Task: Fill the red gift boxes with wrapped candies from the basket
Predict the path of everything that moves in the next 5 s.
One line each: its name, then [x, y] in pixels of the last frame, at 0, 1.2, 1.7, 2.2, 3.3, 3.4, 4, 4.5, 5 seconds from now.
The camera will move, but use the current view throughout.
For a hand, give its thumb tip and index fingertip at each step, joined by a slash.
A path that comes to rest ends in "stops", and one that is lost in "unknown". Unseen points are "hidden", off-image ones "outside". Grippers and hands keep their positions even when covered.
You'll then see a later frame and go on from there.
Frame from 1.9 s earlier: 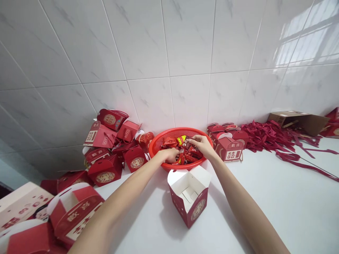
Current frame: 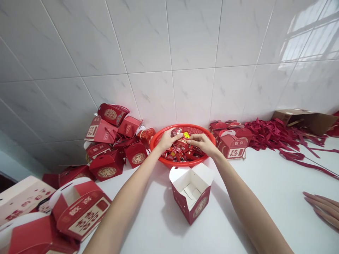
left hand: [185, 133]/[181, 134] [185, 139]/[182, 135] [186, 140]/[183, 135] [188, 143]/[188, 143] [188, 142]/[186, 140] [185, 137]/[184, 137] [176, 146]/[174, 143] [175, 151]/[174, 149] [177, 155]/[175, 153]
right hand: [186, 141]/[190, 146] [191, 132]/[191, 136] [188, 138]/[190, 140] [190, 135]/[192, 140] [188, 139]/[191, 138] [189, 138]/[193, 138] stops

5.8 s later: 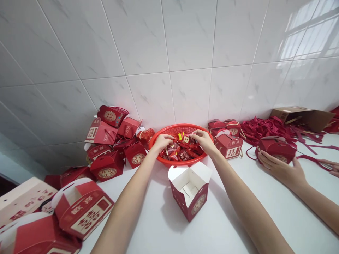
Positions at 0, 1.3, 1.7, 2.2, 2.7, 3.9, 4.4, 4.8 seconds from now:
left hand: [175, 136]/[174, 138] [178, 143]/[177, 141] [178, 141]/[177, 139] [178, 139]/[171, 140] [178, 138]/[176, 136] [177, 147]/[175, 146] [176, 138]/[173, 132] [172, 132]/[172, 135]

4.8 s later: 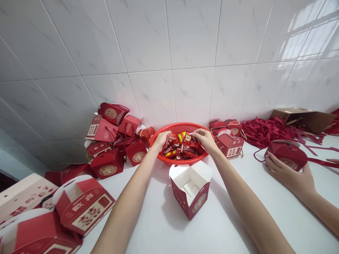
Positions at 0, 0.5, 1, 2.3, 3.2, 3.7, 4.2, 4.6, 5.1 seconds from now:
small red gift box with gold emblem and white interior: [191, 190] [191, 190] [191, 190] [191, 190] [191, 195] [193, 200] [192, 205] [194, 204] [194, 202]
handful of red wrapped candies: [189, 139] [189, 139] [190, 136] [185, 155] [190, 199] [190, 199] [190, 199] hidden hidden
left hand: [173, 130]/[173, 134] [177, 128]/[178, 136] [180, 129]/[179, 133] [185, 149]/[175, 145] [173, 199]/[171, 187] [174, 204]/[175, 189] [191, 200]/[184, 185] [202, 194]/[192, 168] [197, 187]/[188, 187]
right hand: [191, 133]/[194, 135] [191, 133]/[194, 134] [191, 128]/[192, 130] [178, 154]/[179, 148] [188, 178]/[182, 175] [203, 174]/[199, 169] [204, 212]/[193, 187] [206, 196]/[200, 190] [203, 195]/[202, 190]

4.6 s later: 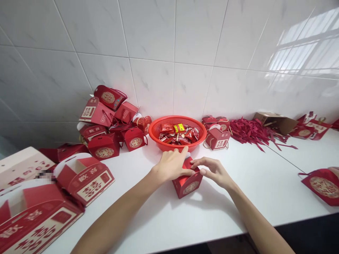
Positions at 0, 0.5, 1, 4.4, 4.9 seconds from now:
pink and red gift box with cartoon couple: [24, 169] [24, 169] [24, 169] hidden [19, 158]
left hand: [195, 171]/[187, 152] [192, 166]/[184, 165] [189, 173]/[182, 170] unknown
right hand: [200, 169]/[194, 167] [197, 170]/[196, 168] [195, 168]/[194, 166] [152, 248]/[143, 216] [159, 251]/[150, 240]

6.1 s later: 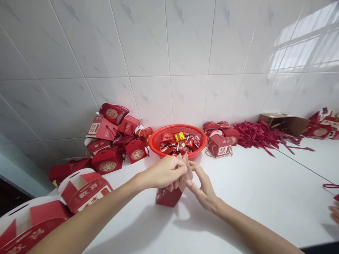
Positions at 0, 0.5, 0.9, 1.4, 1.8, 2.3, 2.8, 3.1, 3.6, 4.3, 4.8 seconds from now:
pink and red gift box with cartoon couple: [174, 185] [184, 175] [186, 187] [186, 190] stops
handful of red wrapped candies: hidden hidden hidden hidden hidden hidden [180, 143] [181, 139] [182, 137] stops
left hand: [185, 172]/[182, 182] [182, 154]/[183, 152] [182, 166]/[181, 172] [179, 155]/[177, 157] [179, 161]/[181, 158] [182, 155]/[182, 158] [180, 139]/[184, 139] [179, 139]/[183, 131] [178, 134]/[177, 131] [178, 133]/[176, 134] [180, 140]/[178, 134]
right hand: [186, 180]/[184, 174] [201, 159]/[191, 160] [195, 163]/[194, 178] [202, 155]/[194, 166] [196, 158]/[195, 170] [194, 160]/[196, 172] [200, 149]/[198, 157] [186, 139]/[188, 133] [184, 135]/[188, 133] [186, 130]/[187, 134] [184, 138]/[184, 132]

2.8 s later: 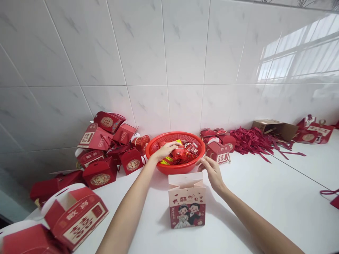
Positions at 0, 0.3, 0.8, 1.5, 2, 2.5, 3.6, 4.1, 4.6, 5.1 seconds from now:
handful of red wrapped candies: [179, 152] [180, 148] [181, 145] [184, 145] [182, 143] [189, 144] stops
left hand: [179, 147]/[182, 147] [178, 147]/[181, 139] [177, 142]/[176, 139] [177, 142]/[175, 142] [180, 148]/[177, 142] [174, 141]/[171, 141] [185, 157]/[182, 156] [176, 148]/[175, 147] [183, 148]/[182, 148] [184, 153]/[183, 152]
right hand: [200, 157]/[198, 166] [185, 147]/[187, 141] [183, 143]/[186, 141] [185, 139]/[186, 142] [183, 146]/[182, 140] [184, 144]/[188, 140] [187, 137]/[192, 140] [188, 136]/[189, 139] [185, 139]/[186, 139] [188, 140]/[187, 138]

